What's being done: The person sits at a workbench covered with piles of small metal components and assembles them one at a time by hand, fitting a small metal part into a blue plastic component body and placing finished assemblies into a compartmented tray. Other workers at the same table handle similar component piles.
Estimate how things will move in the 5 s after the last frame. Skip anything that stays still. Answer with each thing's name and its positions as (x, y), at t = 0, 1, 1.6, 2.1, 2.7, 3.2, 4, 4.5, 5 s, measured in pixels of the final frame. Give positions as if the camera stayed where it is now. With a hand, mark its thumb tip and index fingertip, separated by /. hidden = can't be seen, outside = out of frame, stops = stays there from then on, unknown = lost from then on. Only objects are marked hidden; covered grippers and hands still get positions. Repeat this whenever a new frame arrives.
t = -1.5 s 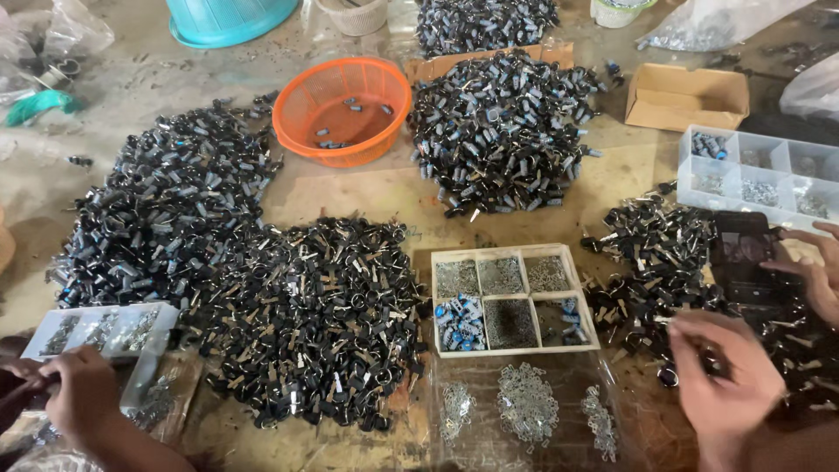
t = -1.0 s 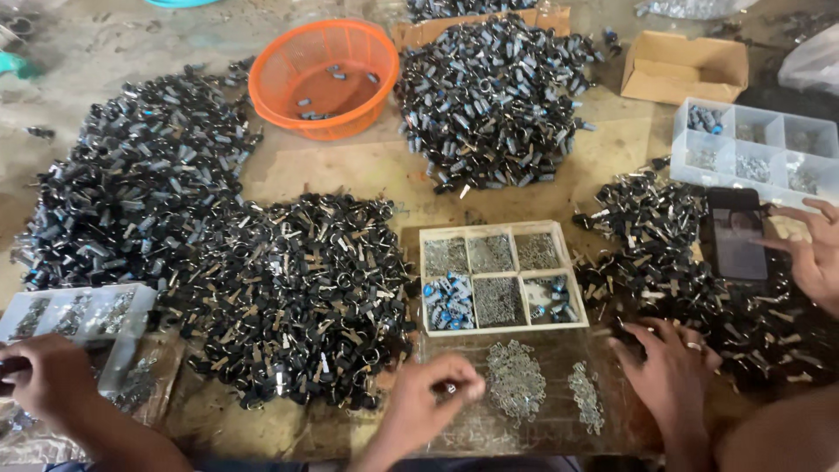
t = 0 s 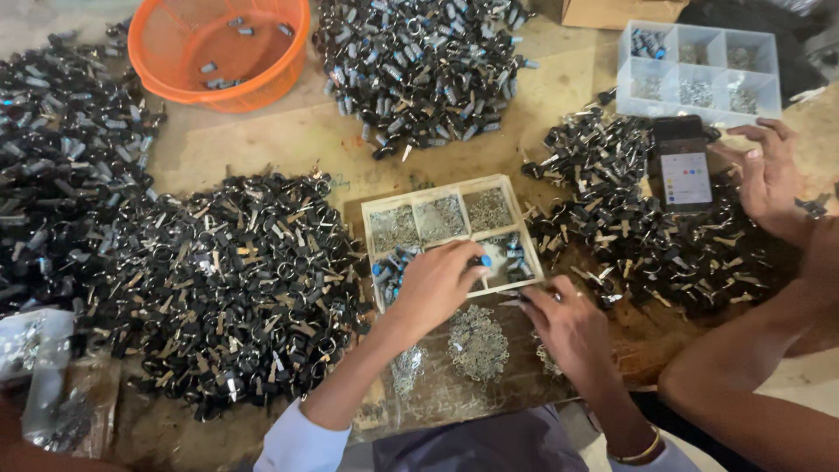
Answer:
blue-capped lock cylinder: (481, 261) (364, 234) (365, 207) (359, 203) (363, 201) (368, 209) (365, 209) stops
left hand: (485, 271)/(480, 255) (362, 247)/(357, 231) (367, 213)/(361, 200) (356, 214)/(350, 202) (363, 209)/(357, 197) (368, 217)/(364, 205) (363, 218)/(358, 208) stops
right hand: (524, 303)/(528, 289) (371, 224)/(369, 219) (376, 207)/(368, 200) (386, 215)/(385, 206) (374, 198)/(366, 189) (371, 205)/(364, 195) (383, 202)/(390, 199) (369, 209)/(365, 203) (381, 212)/(383, 208)

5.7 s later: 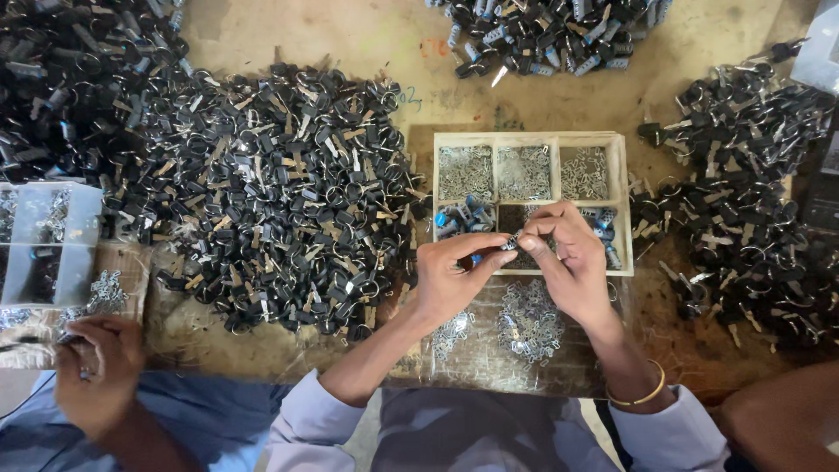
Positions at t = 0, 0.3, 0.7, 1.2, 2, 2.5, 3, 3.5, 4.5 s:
right hand: (522, 238)/(522, 233) (513, 239)/(510, 235) (507, 241)/(509, 236) (507, 252)/(503, 237) (518, 237)/(517, 228) (522, 230)/(523, 221) (517, 231)/(510, 223) (537, 229)/(525, 211) (541, 240)/(537, 229)

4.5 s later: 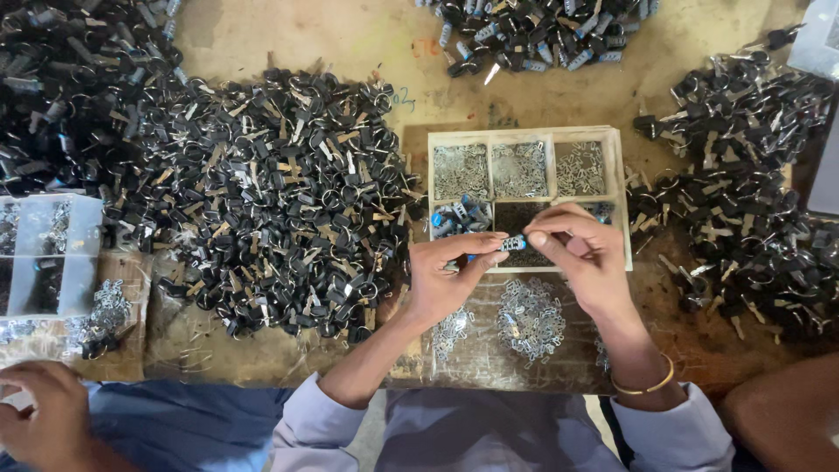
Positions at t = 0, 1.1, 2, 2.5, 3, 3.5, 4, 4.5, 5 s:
blue-capped lock cylinder: (513, 244) (507, 274) (414, 418) (435, 421) (464, 419) (451, 418) (439, 423) (395, 428) (435, 431)
left hand: (499, 253)/(498, 241) (493, 282)/(490, 272) (409, 430)/(398, 413) (429, 435)/(422, 421) (460, 435)/(455, 419) (439, 432)/(439, 418) (429, 438)/(429, 428) (390, 443)/(387, 431) (431, 447)/(425, 434)
right hand: (532, 237)/(527, 226) (602, 303)/(602, 290) (460, 409)/(469, 378) (477, 451)/(467, 436) (488, 440)/(483, 431) (462, 432)/(469, 421) (450, 436)/(444, 425) (418, 440)/(417, 408) (469, 440)/(465, 434)

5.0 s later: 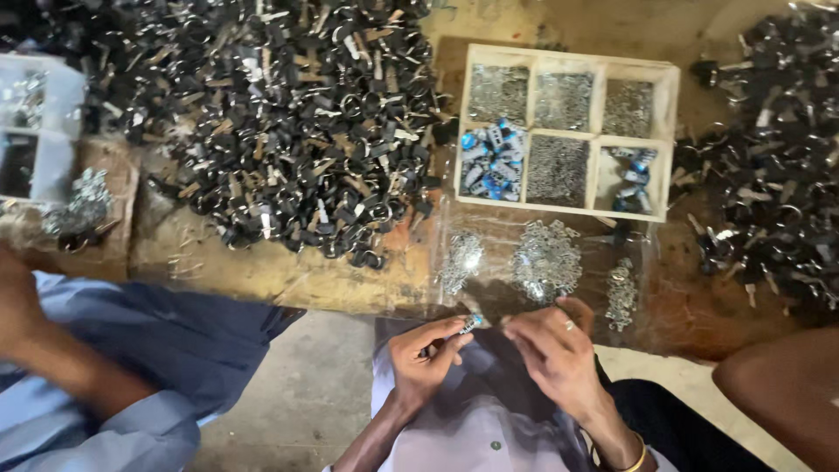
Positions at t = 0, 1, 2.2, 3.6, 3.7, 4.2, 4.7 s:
blue-capped lock cylinder: (471, 323) (520, 324) (538, 325) (516, 331) (510, 327) (513, 323) (543, 331)
left hand: (464, 338)/(460, 325) (509, 340)/(510, 325) (528, 338)/(527, 324) (509, 345)/(506, 330) (502, 343)/(497, 327) (507, 341)/(502, 326) (536, 346)/(532, 329)
right hand: (511, 331)/(510, 322) (534, 335)/(550, 328) (579, 322)/(584, 312) (556, 337)/(553, 313) (548, 337)/(551, 314) (550, 352)/(552, 327) (573, 337)/(574, 325)

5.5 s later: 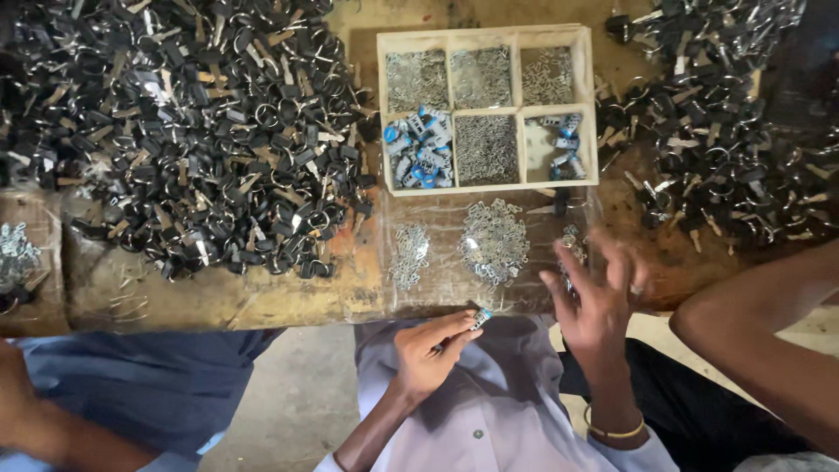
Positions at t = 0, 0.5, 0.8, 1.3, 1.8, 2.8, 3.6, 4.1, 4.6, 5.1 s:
blue-capped lock cylinder: (480, 317) (477, 310) (478, 310) (480, 309) (477, 308) (498, 320) (475, 317) (480, 334) (499, 388) (506, 380)
black-headed key: (554, 205) (554, 205) (554, 205) (554, 205) (554, 205) (554, 205) (554, 205) (554, 205) (531, 282) (565, 293)
left hand: (471, 333)/(470, 320) (470, 325)/(465, 313) (471, 324)/(467, 310) (476, 324)/(470, 309) (466, 325)/(464, 311) (488, 334)/(487, 319) (470, 332)/(462, 317) (465, 352)/(468, 340) (491, 387)/(499, 379) (503, 370)/(510, 361)
right hand: (548, 280)/(559, 252) (540, 305)/(566, 259) (546, 322)/(562, 285) (514, 316)/(514, 311) (486, 320)/(491, 307) (554, 316)/(568, 281) (527, 334)/(524, 322) (489, 352)/(495, 336) (522, 380)/(518, 363) (659, 380)/(670, 361)

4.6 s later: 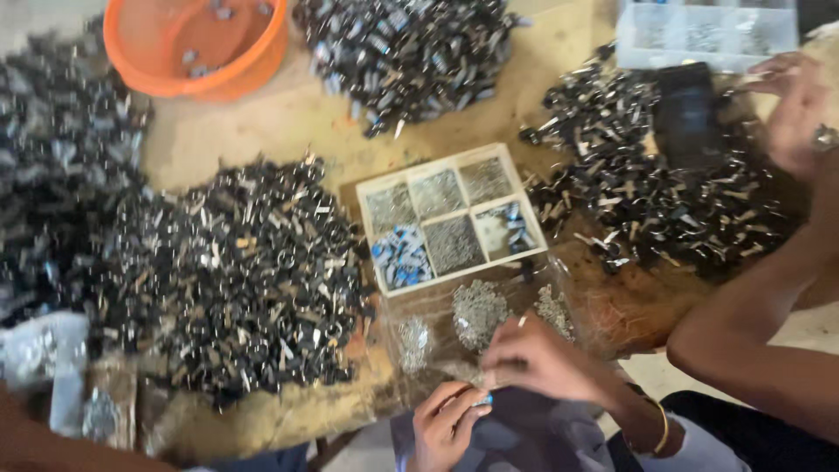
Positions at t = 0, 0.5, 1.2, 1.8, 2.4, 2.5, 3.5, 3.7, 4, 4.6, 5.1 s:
black-headed key: (522, 328) (555, 332) (506, 366) (549, 300) (589, 239) (595, 238) (552, 246) (538, 252) (523, 247) hidden hidden
blue-capped lock cylinder: hidden hidden hidden hidden hidden hidden hidden (507, 196) (461, 197) (385, 212) (384, 169)
left hand: (479, 402)/(480, 391) (481, 382)/(481, 370) (487, 388)/(476, 367) (439, 387)/(452, 372) (442, 401)/(447, 382) (454, 382)/(456, 364) (513, 208)/(516, 194) (505, 206)/(506, 190) (472, 202)/(475, 181) (388, 225)/(387, 208) (387, 178)/(378, 166)
right hand: (489, 380)/(485, 369) (566, 343)/(570, 328) (490, 388)/(490, 376) (504, 404)/(505, 403) (574, 257)/(580, 234) (584, 251)/(586, 227) (551, 243)/(559, 221) (527, 246)/(530, 226) (505, 237)/(507, 223) (416, 214)/(417, 204) (399, 165)/(393, 159)

